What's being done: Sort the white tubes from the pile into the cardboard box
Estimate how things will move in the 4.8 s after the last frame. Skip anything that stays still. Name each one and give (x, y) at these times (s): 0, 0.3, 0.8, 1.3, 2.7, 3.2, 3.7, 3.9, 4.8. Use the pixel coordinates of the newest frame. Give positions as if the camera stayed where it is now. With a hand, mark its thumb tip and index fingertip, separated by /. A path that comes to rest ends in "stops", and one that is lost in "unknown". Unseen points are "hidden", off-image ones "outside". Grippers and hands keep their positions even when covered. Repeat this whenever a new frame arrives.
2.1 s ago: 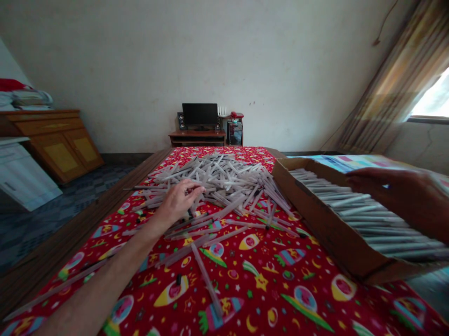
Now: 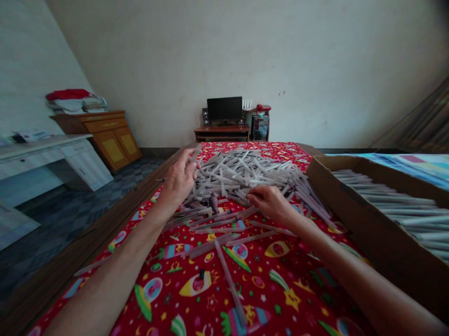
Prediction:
white translucent pen tube: (192, 159) (188, 152) (198, 161) (222, 181) (219, 177) (216, 174) (218, 173) (219, 175) (229, 184)
left hand: (198, 164)/(204, 153) (192, 158)/(200, 147) (202, 165)/(210, 155) (223, 186)/(234, 181) (228, 181)/(233, 177) (224, 177)/(229, 172) (225, 178)/(230, 174) (226, 179)/(232, 174) (233, 191)/(239, 185)
right hand: (249, 195)/(250, 204) (241, 193)/(241, 199) (239, 184)/(239, 188) (258, 179)/(249, 180) (257, 181)/(252, 183) (242, 206)/(241, 208) (218, 211)/(217, 213) (221, 212)/(217, 216) (246, 183)/(240, 180)

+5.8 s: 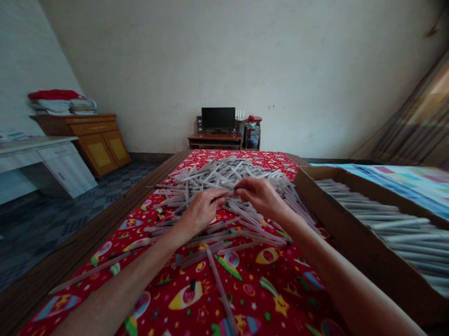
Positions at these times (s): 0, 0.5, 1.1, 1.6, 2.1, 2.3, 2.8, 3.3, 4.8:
white translucent pen tube: (224, 192) (225, 194) (225, 194) (224, 195) (225, 196) (225, 197) (194, 185) stops
left hand: (225, 199)/(233, 193) (225, 200)/(233, 194) (225, 200)/(232, 194) (224, 200)/(232, 195) (225, 200)/(233, 197) (225, 200)/(233, 198) (196, 175)/(193, 176) (194, 175)/(189, 177) (192, 173)/(187, 178)
right hand: (237, 190)/(236, 193) (236, 188)/(241, 202) (240, 194)/(237, 196) (237, 192)/(237, 196) (237, 191)/(242, 200) (237, 188)/(243, 200) (222, 215)/(217, 218) (224, 212)/(224, 213) (213, 202)/(210, 196)

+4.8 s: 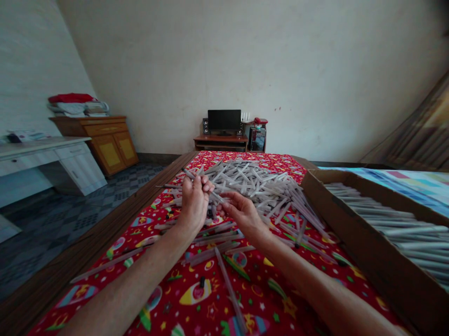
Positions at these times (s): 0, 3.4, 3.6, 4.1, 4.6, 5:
white translucent pen tube: hidden (203, 188) (194, 182) (190, 178) (198, 179) (230, 198)
thin dark pen refill: hidden hidden hidden hidden (229, 199) (259, 171)
left hand: (203, 174)/(198, 178) (210, 177)/(205, 178) (204, 170)/(199, 174) (199, 165)/(196, 167) (207, 171)/(204, 173) (235, 197)/(236, 201)
right hand: (222, 202)/(219, 197) (271, 211)/(269, 216) (248, 207)/(243, 211) (189, 209)/(187, 209) (227, 188)/(224, 188) (268, 160)/(274, 145)

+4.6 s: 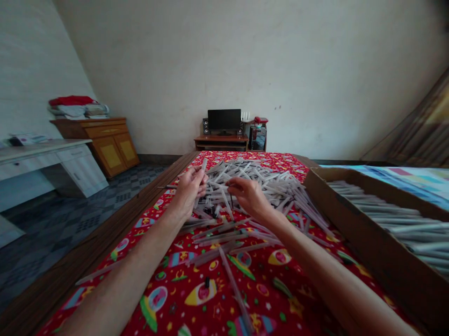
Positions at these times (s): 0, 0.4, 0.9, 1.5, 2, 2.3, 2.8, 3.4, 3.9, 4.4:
white translucent pen tube: (201, 179) (233, 197) (234, 197) (226, 190) (216, 185) (217, 185) (216, 186) (227, 193) (224, 191) (227, 193)
thin dark pen refill: (232, 199) (261, 169) (260, 171) (241, 179) hidden hidden hidden hidden hidden hidden
left hand: (210, 171)/(207, 173) (238, 196)/(238, 200) (240, 196)/(240, 200) (235, 189)/(234, 190) (224, 180)/(222, 181) (225, 180)/(223, 181) (224, 180)/(224, 181) (234, 192)/(233, 193) (231, 191)/(229, 193) (234, 194)/(235, 196)
right hand: (229, 188)/(226, 187) (271, 159)/(277, 143) (270, 159)/(275, 141) (250, 176)/(243, 180) (215, 222)/(216, 224) (221, 216)/(215, 214) (225, 210)/(222, 210) (241, 198)/(234, 201) (234, 228)/(236, 223) (248, 195)/(248, 195)

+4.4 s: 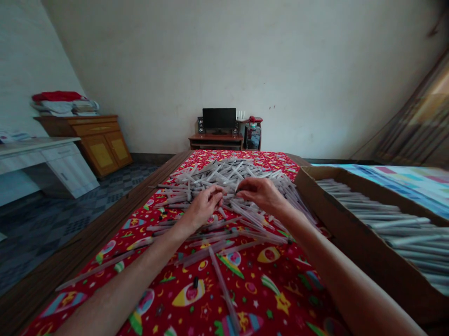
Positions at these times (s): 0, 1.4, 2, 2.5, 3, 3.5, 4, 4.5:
left hand: (224, 193)/(225, 195) (225, 198)/(230, 201) (225, 195)/(229, 200) (226, 196)/(230, 199) (225, 195)/(228, 200) (226, 196)/(230, 201) (227, 197)/(229, 205) (228, 197)/(227, 210)
right hand: (239, 194)/(239, 194) (238, 192)/(243, 201) (236, 195)/(233, 193) (236, 188)/(242, 201) (235, 188)/(238, 199) (236, 185)/(243, 201) (235, 187)/(239, 201) (235, 193)/(242, 205)

